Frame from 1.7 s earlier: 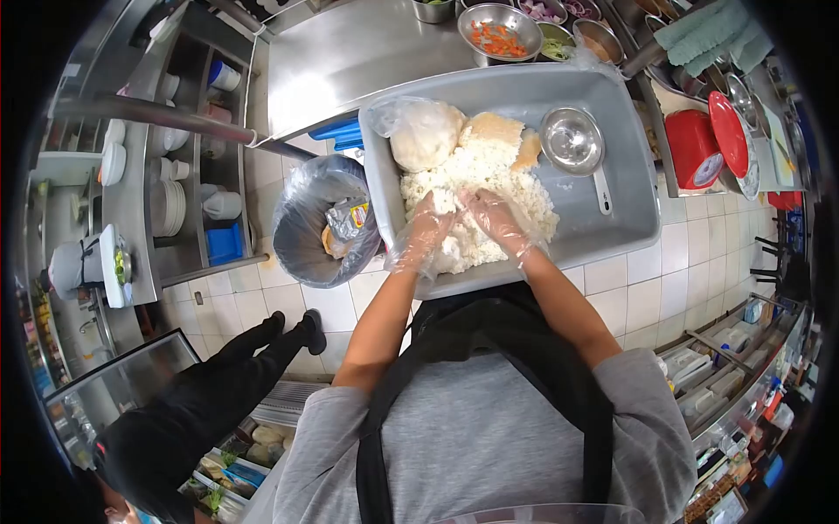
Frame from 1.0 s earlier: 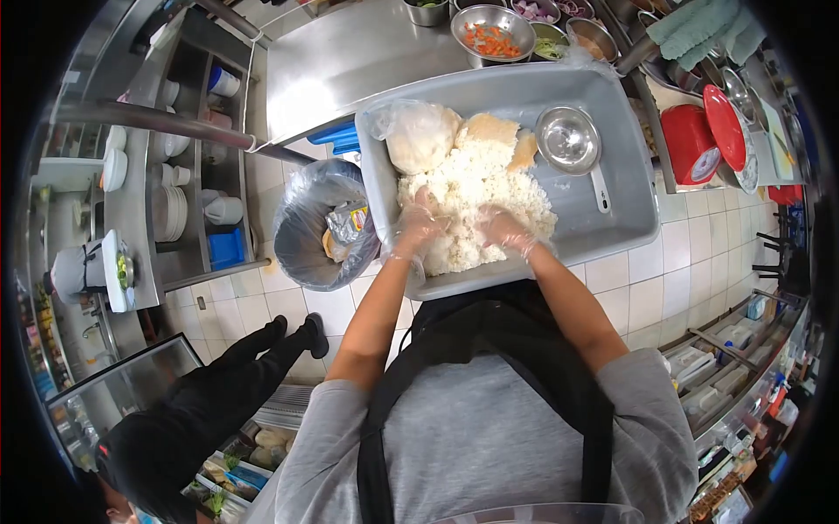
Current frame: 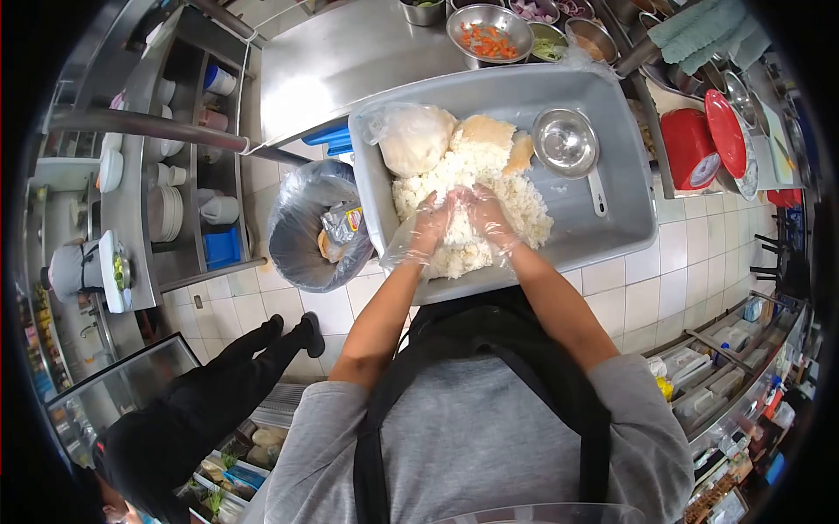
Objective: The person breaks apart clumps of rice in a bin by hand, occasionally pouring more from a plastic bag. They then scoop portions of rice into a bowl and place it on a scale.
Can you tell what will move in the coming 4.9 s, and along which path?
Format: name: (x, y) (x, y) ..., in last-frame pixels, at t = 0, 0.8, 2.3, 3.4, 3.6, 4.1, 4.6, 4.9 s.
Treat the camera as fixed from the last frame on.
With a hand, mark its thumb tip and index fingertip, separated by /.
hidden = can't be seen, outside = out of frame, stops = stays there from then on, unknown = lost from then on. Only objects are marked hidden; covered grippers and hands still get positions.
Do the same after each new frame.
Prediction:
small rice clump with browned crust: (519, 153) (519, 153) (519, 153) (519, 153) (518, 147) (531, 188) (489, 189) (469, 177)
left hand: (456, 193)/(438, 199) (466, 235)/(476, 205) (439, 217)/(431, 190) (444, 219)/(437, 212) (455, 248)/(442, 227) (470, 239)/(471, 216) (512, 213)/(492, 169) (502, 202)/(475, 169)
right hand: (459, 195)/(457, 195) (492, 230)/(494, 208) (500, 190)/(516, 188) (515, 182)/(523, 165) (516, 164)/(519, 154) (540, 222)/(539, 215) (490, 213)/(487, 205) (466, 211)/(470, 196)

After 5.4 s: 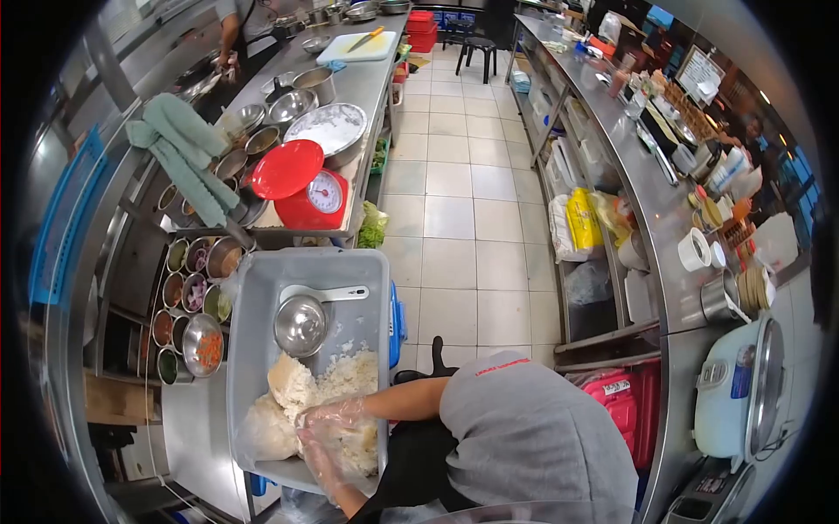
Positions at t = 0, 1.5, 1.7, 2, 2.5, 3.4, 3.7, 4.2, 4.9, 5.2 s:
left hand: (313, 429)/(307, 423) (295, 430)/(284, 419) (284, 429)/(288, 435) (295, 441)/(293, 440) (342, 431)/(308, 427) (324, 433)/(307, 430) (342, 428)/(304, 422) (321, 427)/(315, 424) (317, 428)/(312, 429) (324, 443)/(317, 442)
right hand: (312, 425)/(304, 428) (298, 432)/(294, 435) (345, 436)/(316, 410) (350, 441)/(326, 412) (325, 418)/(323, 411) (304, 415)/(312, 415) (321, 434)/(322, 429) (328, 425)/(330, 420) (316, 413)/(319, 403) (323, 429)/(312, 426)

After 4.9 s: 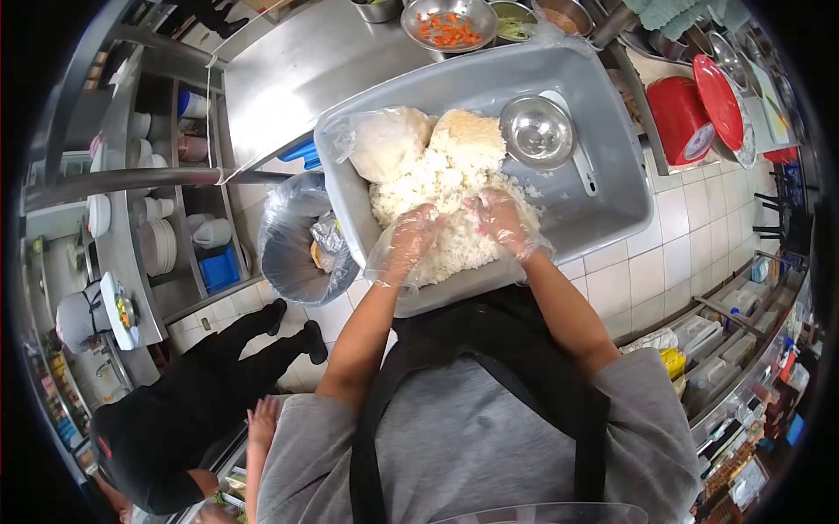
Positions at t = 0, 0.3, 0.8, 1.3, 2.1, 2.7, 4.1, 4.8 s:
left hand: (443, 215)/(431, 204) (421, 226)/(414, 213) (424, 247)/(415, 219) (431, 205)/(415, 192) (445, 211)/(430, 205) (433, 233)/(423, 207) (427, 218)/(419, 217) (424, 226)/(409, 217)
right hand: (463, 206)/(473, 201) (440, 219)/(437, 203) (434, 229)/(440, 214) (455, 196)/(441, 190) (460, 205)/(465, 201) (505, 186)/(511, 170) (449, 203)/(445, 189) (513, 189)/(509, 196)

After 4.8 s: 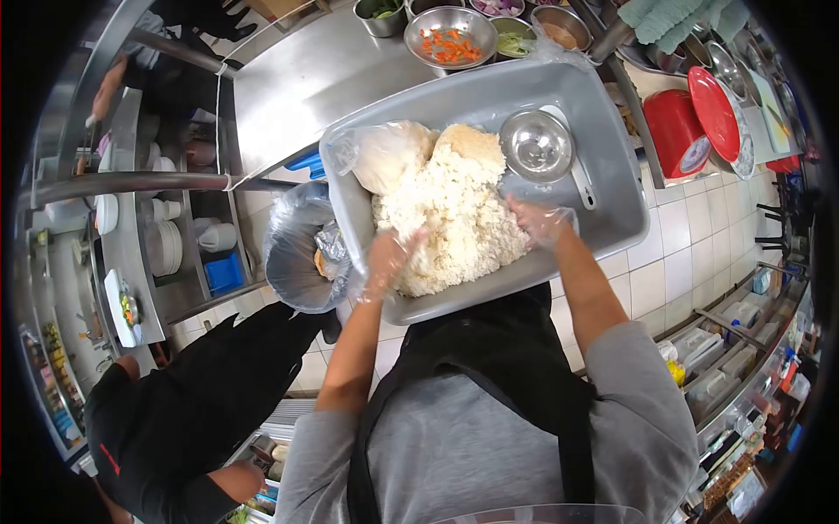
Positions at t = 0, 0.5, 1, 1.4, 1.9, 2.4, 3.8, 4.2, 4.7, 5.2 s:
left hand: (423, 237)/(410, 228) (479, 242)/(448, 201) (434, 204)/(432, 199) (424, 228)/(416, 216) (466, 244)/(463, 205) (427, 232)/(411, 218) (474, 243)/(460, 209) (464, 243)/(454, 217) (416, 235)/(416, 213) (467, 256)/(439, 202)
right hand: (511, 202)/(508, 209) (483, 217)/(463, 211) (448, 203)/(461, 206) (482, 207)/(484, 192) (473, 228)/(475, 213) (470, 227)/(476, 207) (488, 253)/(473, 243) (459, 226)/(450, 218) (449, 245)/(455, 217) (479, 235)/(472, 209)

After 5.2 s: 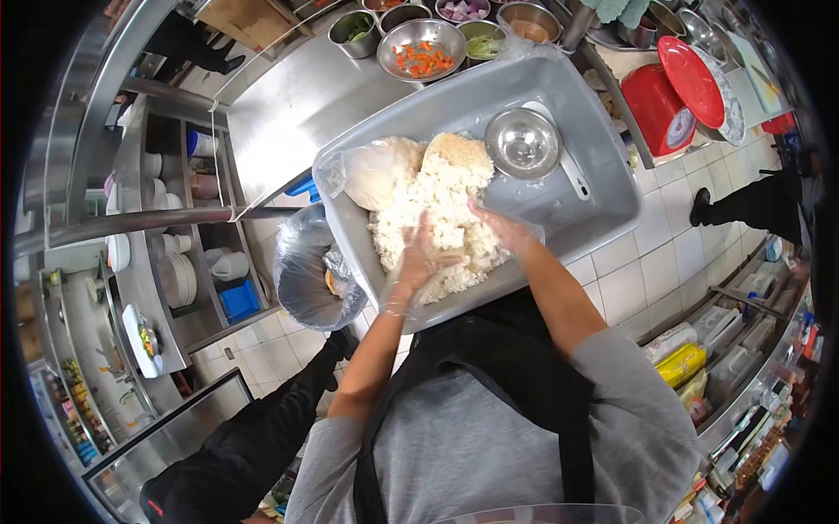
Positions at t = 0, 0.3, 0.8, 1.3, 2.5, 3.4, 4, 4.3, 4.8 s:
left hand: (460, 260)/(429, 212) (494, 268)/(459, 208) (461, 250)/(456, 217) (466, 254)/(434, 208) (483, 251)/(438, 208) (416, 267)/(387, 241) (440, 278)/(420, 255) (446, 268)/(430, 246) (472, 205)/(471, 201)
right hand: (476, 239)/(466, 215) (481, 206)/(459, 210) (469, 216)/(453, 220) (481, 204)/(462, 207) (460, 238)/(450, 211) (511, 150)/(512, 121) (466, 254)/(475, 225) (492, 257)/(492, 255) (522, 149)/(521, 123)

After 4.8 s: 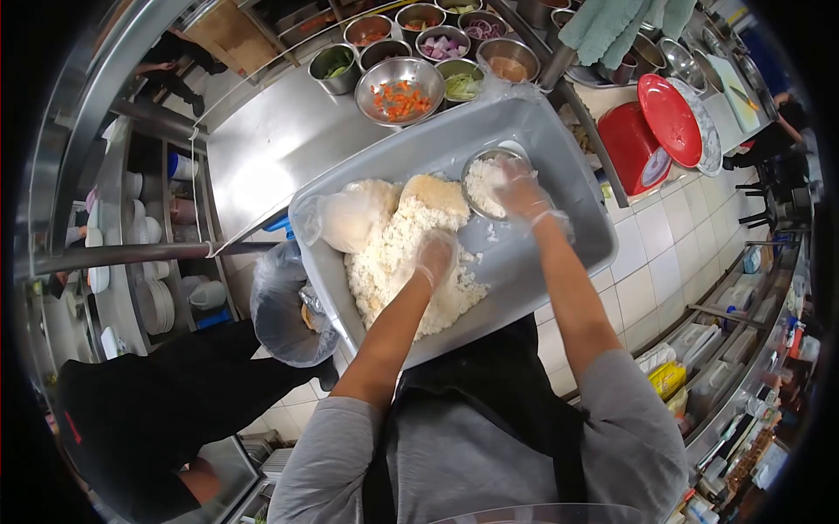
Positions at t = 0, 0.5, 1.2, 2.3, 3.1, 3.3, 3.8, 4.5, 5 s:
stainless steel bowl: (497, 183) (500, 182) (499, 186) (438, 262) (444, 264) (417, 271) (501, 213) (693, 119) (698, 121)
pile of loose white rice: (410, 267) (411, 263) (411, 269) (415, 295) stops
left hand: (447, 248)/(445, 243) (446, 243)/(442, 234) (443, 252)/(440, 249) (460, 239)/(473, 212) (397, 283)/(402, 243) (359, 261)/(396, 243) (413, 304)/(398, 277) (419, 320)/(407, 284) (400, 316)/(383, 284)
right hand: (496, 193)/(497, 166) (520, 172)/(522, 162) (529, 189)/(532, 192) (475, 279)/(476, 252) (481, 283)/(483, 255) (460, 301)/(461, 265) (548, 257)/(542, 233) (691, 156)/(695, 155) (699, 152)/(694, 150)

